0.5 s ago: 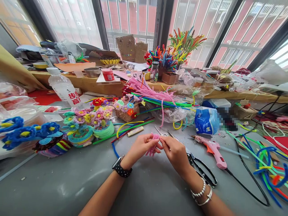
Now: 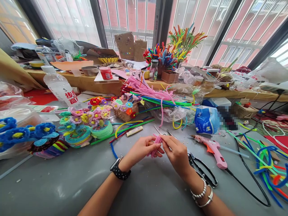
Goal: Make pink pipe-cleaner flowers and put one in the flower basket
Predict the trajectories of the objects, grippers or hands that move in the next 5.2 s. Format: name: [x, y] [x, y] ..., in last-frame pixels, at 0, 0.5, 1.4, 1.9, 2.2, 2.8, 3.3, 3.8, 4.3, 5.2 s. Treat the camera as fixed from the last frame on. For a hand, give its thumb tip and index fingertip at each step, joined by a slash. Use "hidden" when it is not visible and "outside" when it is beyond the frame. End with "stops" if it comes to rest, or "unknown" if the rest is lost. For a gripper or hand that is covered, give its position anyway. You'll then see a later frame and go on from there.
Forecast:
bundle of short pink pipe cleaners: [156, 146] [162, 141] [157, 142] [157, 144] [157, 145] [160, 143] [165, 151] [159, 151] [159, 155] [152, 140]
left hand: [162, 144]/[163, 144] [148, 131]/[150, 134] [159, 140]/[160, 150] [160, 148]/[156, 155] [161, 148]/[156, 153] [161, 144]/[158, 149] [164, 150]/[164, 157] [162, 147]/[158, 158] [164, 147]/[156, 160] [161, 142]/[154, 151]
right hand: [164, 142]/[158, 136] [172, 138]/[167, 133] [161, 149]/[157, 139] [160, 151]/[152, 138] [161, 148]/[155, 140] [162, 148]/[161, 145] [164, 146]/[165, 158] [161, 154]/[163, 157] [162, 157]/[164, 158] [159, 151]/[161, 156]

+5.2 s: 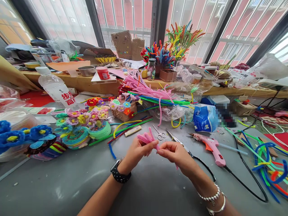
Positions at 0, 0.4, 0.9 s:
left hand: [159, 142]/[152, 151] [154, 135]/[147, 146] [159, 149]/[158, 151]
right hand: [157, 151]/[159, 155] [157, 146]/[153, 145] [161, 154]/[163, 162]

